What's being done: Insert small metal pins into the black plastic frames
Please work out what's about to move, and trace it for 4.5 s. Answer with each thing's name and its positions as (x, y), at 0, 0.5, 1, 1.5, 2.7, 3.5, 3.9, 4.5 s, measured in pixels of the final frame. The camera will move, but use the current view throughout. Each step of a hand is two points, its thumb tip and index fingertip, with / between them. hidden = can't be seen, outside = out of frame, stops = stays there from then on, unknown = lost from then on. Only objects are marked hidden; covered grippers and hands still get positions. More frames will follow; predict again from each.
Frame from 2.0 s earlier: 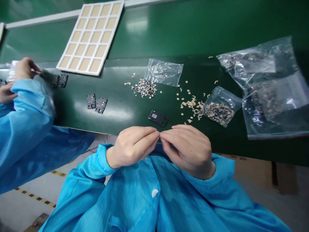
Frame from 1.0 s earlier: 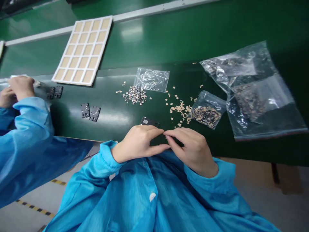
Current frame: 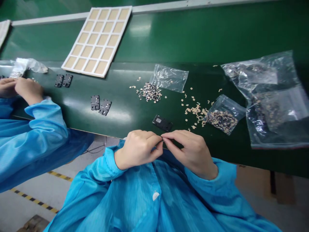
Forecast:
small metal pin: (162, 138) (161, 141) (161, 144) (158, 144) (164, 136) (162, 139) (159, 139) hidden
left hand: (160, 141)/(158, 143) (167, 144)/(168, 144) (155, 145)/(160, 149) (154, 146)/(158, 149) (162, 140)/(166, 140) (159, 143)/(164, 144) (156, 140)/(160, 141) (155, 138)/(155, 135)
right hand: (165, 137)/(161, 139) (167, 136)/(163, 139) (169, 141)/(166, 143) (169, 145)/(167, 143) (166, 137)/(163, 137) (164, 139)/(160, 141) (194, 126)/(186, 127) (214, 115)/(210, 109)

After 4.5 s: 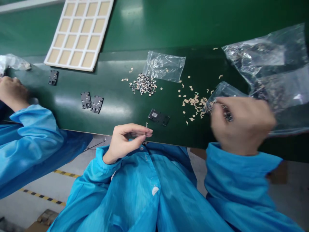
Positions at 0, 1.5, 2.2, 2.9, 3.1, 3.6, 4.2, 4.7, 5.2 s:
black plastic frame: (158, 117) (164, 133) (162, 133) (163, 131) (164, 130) (164, 136) (162, 139) (167, 144) (166, 148)
small metal pin: hidden (158, 132) (157, 132) (159, 132) hidden hidden hidden hidden (163, 151)
left hand: (149, 136)/(150, 132) (158, 133)/(154, 136) (160, 132)/(155, 134) (164, 132)/(155, 136) (158, 129)/(157, 134) (154, 136)/(158, 137) (155, 134)/(156, 133) (156, 147)/(162, 145) (156, 159)/(160, 152)
right hand: (212, 106)/(209, 98) (167, 129)/(161, 119) (165, 130)/(158, 121) (160, 132)/(156, 119) (161, 132)/(159, 116) (189, 138)/(151, 137) (170, 146)/(156, 126) (174, 153)/(160, 134) (171, 159)/(158, 138)

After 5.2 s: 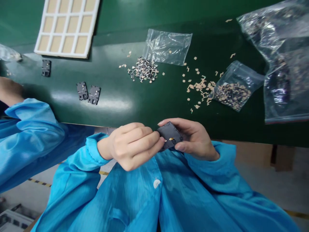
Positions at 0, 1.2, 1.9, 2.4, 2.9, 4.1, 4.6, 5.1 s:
black plastic frame: (168, 136) (165, 136) (166, 135) (169, 133) (166, 134) (85, 73) stops
left hand: (158, 148)/(161, 141) (154, 146)/(157, 145) (152, 146)/(157, 146) (157, 149)/(165, 140) (162, 148)/(161, 142) (158, 124)/(159, 123) (157, 124)/(160, 120) (139, 91)/(133, 93)

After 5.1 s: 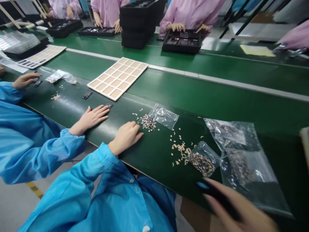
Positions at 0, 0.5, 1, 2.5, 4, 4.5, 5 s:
black plastic frame: (217, 197) (146, 153) stops
small metal pin: hidden hidden hidden (147, 157) (169, 164) (166, 163) (162, 163)
left hand: (141, 133)/(137, 132) (137, 122)/(135, 125) (137, 117)/(134, 121) (146, 158)/(146, 153) (173, 140)/(172, 143) (163, 161)/(162, 164) (161, 164)/(163, 168)
right hand: (198, 189)/(194, 174) (147, 155)/(146, 147) (152, 153)/(151, 146) (151, 154)/(147, 156) (171, 166)/(168, 167) (168, 164)/(163, 164) (165, 161)/(162, 161)

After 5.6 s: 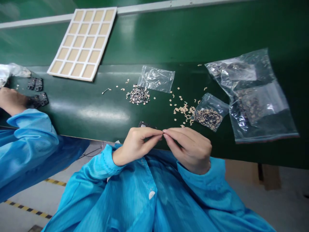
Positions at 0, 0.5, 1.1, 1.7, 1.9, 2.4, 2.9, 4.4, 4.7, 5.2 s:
black plastic frame: (146, 125) (146, 125) (146, 125) (152, 130) (157, 132) (155, 133) (156, 134) (162, 135) (157, 138) (162, 146)
small metal pin: (163, 133) (165, 132) (153, 131) (142, 130) (147, 132) (151, 134) (153, 136) hidden hidden hidden
left hand: (161, 137)/(165, 137) (161, 136)/(164, 136) (147, 133)/(149, 129) (141, 131)/(142, 131) (145, 134)/(147, 135) (152, 135)/(148, 138) (157, 138)/(148, 140) (153, 136)/(154, 133) (152, 134)/(153, 132) (152, 147)/(157, 144)
right hand: (165, 134)/(160, 135) (169, 129)/(166, 134) (194, 111)/(182, 105) (159, 130)/(149, 126) (158, 128)/(155, 117) (155, 129)/(151, 120) (156, 130)/(152, 122) (160, 136)/(159, 146) (161, 143)/(154, 127) (170, 151)/(155, 134)

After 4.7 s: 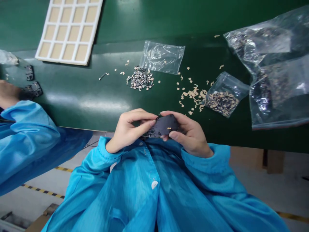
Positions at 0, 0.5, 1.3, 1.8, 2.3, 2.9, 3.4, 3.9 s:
black plastic frame: (163, 126) (171, 135) (167, 134) (162, 135) (160, 135) (168, 131) (150, 124) hidden
left hand: (157, 123)/(158, 120) (158, 137)/(164, 132) (154, 144)/(161, 143) (155, 147)/(157, 146) (153, 147)/(159, 150) (163, 153)/(163, 141) (141, 132)/(147, 129) (99, 89)/(93, 83)
right hand: (167, 131)/(159, 114) (179, 140)/(160, 122) (175, 140)/(155, 126) (171, 143)/(154, 128) (169, 144)/(153, 129) (174, 140)/(158, 124) (169, 138)/(157, 117) (171, 139)/(162, 128)

